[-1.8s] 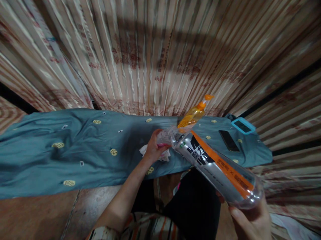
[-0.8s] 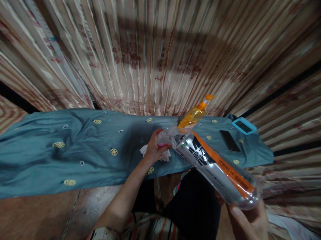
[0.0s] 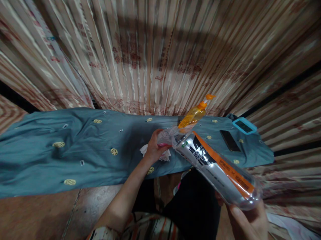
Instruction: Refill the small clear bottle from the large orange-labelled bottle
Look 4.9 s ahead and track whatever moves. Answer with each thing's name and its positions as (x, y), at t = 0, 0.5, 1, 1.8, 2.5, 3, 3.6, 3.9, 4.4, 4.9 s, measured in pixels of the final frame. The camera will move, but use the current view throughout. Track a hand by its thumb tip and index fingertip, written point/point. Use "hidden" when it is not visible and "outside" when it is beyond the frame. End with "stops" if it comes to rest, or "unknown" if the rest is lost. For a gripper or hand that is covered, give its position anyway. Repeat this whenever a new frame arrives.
large clear bottle with orange and silver label: (219, 171) hidden hidden (221, 170) (222, 171) (222, 171) (221, 172) (220, 171) (215, 165) (215, 164)

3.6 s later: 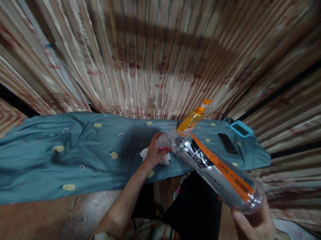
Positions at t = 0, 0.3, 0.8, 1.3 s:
large clear bottle with orange and silver label: (220, 175) (219, 173) (214, 168) (214, 167)
right hand: (228, 204)/(245, 181) (227, 202)/(244, 180) (226, 198)/(240, 174) (225, 195)/(238, 171)

